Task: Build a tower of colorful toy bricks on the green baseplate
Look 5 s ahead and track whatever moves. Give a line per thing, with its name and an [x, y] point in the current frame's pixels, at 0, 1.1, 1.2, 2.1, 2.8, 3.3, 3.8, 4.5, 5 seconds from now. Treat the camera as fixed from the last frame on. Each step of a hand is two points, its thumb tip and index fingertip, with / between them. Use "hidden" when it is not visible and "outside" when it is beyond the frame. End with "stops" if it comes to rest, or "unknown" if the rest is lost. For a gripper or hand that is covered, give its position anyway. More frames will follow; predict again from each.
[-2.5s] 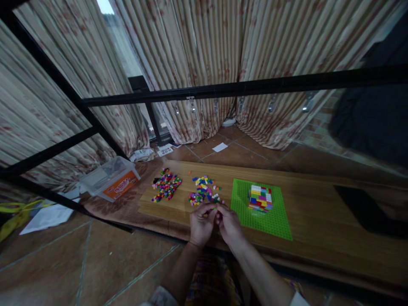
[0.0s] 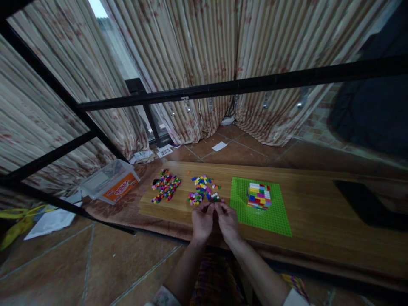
left hand: [214, 204]/[214, 206] [214, 204]/[215, 203] [214, 204]/[215, 203] [209, 205]/[208, 202] [203, 208]/[202, 207] [200, 207]/[201, 203] [200, 209]/[204, 200] [209, 208]/[209, 206] [214, 211]/[214, 211]
right hand: [215, 203]/[213, 206] [216, 202]/[212, 205] [216, 202]/[212, 205] [215, 199]/[212, 198] [221, 200]/[216, 204] [207, 208]/[202, 205] [208, 204]/[205, 203] [210, 204]/[210, 212] [215, 207]/[214, 213]

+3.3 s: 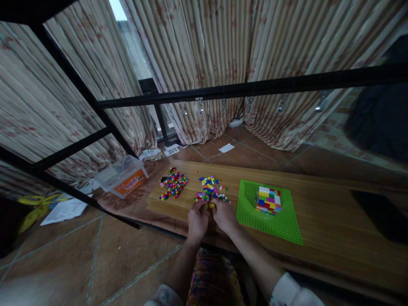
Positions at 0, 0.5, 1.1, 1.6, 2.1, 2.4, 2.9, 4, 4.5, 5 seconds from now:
left hand: [207, 206]/[208, 203] [207, 209]/[211, 200] [216, 209]/[216, 206] [221, 212]/[221, 212] [213, 206]/[214, 206] [209, 205]/[213, 203] [200, 190]/[202, 184] [201, 187]/[205, 185] [206, 188]/[209, 184] [207, 191]/[210, 185]
right hand: [214, 209]/[208, 205] [215, 204]/[211, 204] [217, 204]/[216, 212] [223, 208]/[221, 214] [222, 198]/[221, 203] [214, 201]/[210, 204] [216, 199]/[209, 199] [223, 221]/[219, 222] [223, 207]/[219, 210] [227, 201]/[220, 196]

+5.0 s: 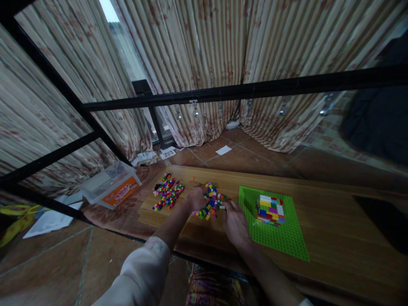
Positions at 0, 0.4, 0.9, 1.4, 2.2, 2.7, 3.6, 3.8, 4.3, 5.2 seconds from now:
left hand: [205, 200]/[208, 193] [204, 200]/[207, 191] [212, 200]/[218, 191] [221, 203]/[221, 202] [226, 219]/[226, 222] [224, 218]/[226, 218] [217, 216]/[219, 216] [215, 215]/[217, 216] [218, 215]/[219, 217] [222, 215]/[221, 221]
right hand: [227, 212]/[218, 205] [217, 202]/[212, 198] [215, 199]/[212, 196] [225, 206]/[220, 206] [232, 213]/[227, 216] [225, 218]/[224, 219] [220, 219]/[221, 222] [221, 217]/[221, 220] [220, 214]/[221, 217] [220, 214]/[220, 217]

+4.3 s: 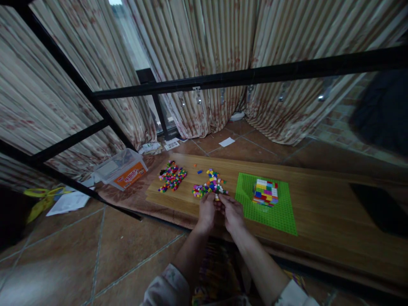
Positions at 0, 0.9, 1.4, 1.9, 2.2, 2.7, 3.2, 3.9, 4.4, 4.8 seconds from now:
left hand: [216, 195]/[217, 197] [220, 195]/[219, 200] [209, 190]/[210, 192] [209, 185]/[213, 183] [211, 185]/[216, 181] [193, 183]/[192, 179] [198, 173]/[197, 170] [207, 172]/[212, 172] [199, 179]/[203, 176] [187, 185]/[190, 179]
right hand: [218, 194]/[219, 197] [218, 194]/[219, 197] [229, 186]/[229, 187] [232, 176]/[226, 177] [231, 177]/[224, 177] [234, 176]/[229, 174] [228, 173]/[225, 171] [209, 174]/[204, 174] [220, 176]/[214, 176] [232, 206]/[227, 204]

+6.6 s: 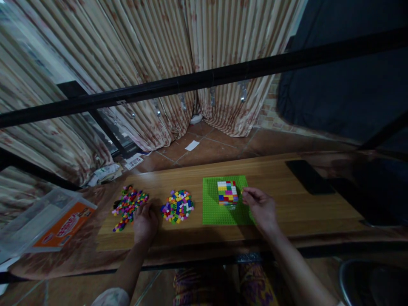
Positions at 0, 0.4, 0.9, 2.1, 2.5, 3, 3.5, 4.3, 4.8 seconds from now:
small blue brick: hidden hidden hidden hidden hidden [229, 185] [227, 187] [219, 187] [220, 189]
right hand: [243, 192]/[242, 190] [234, 188]/[230, 187] [203, 217]/[198, 219] [189, 205]/[189, 204] [189, 204]/[185, 204] [231, 187]/[228, 186] [228, 189]/[225, 186] [223, 187]/[219, 188] [223, 187]/[221, 190]

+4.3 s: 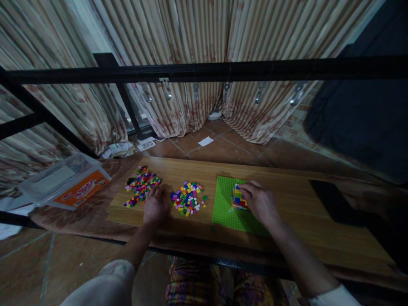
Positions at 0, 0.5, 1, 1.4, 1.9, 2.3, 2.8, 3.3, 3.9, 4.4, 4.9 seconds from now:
small blue brick: hidden hidden hidden hidden hidden hidden hidden hidden [194, 202] [214, 211] [256, 195]
right hand: [242, 189]/[237, 190] [241, 189]/[237, 192] [241, 189]/[238, 194] [242, 193]/[238, 193] [206, 231]/[204, 236] [197, 210]/[192, 213] [190, 202]/[187, 203] [186, 202]/[186, 200] [187, 203]/[186, 203] [216, 211]/[217, 211] [256, 197]/[251, 190]

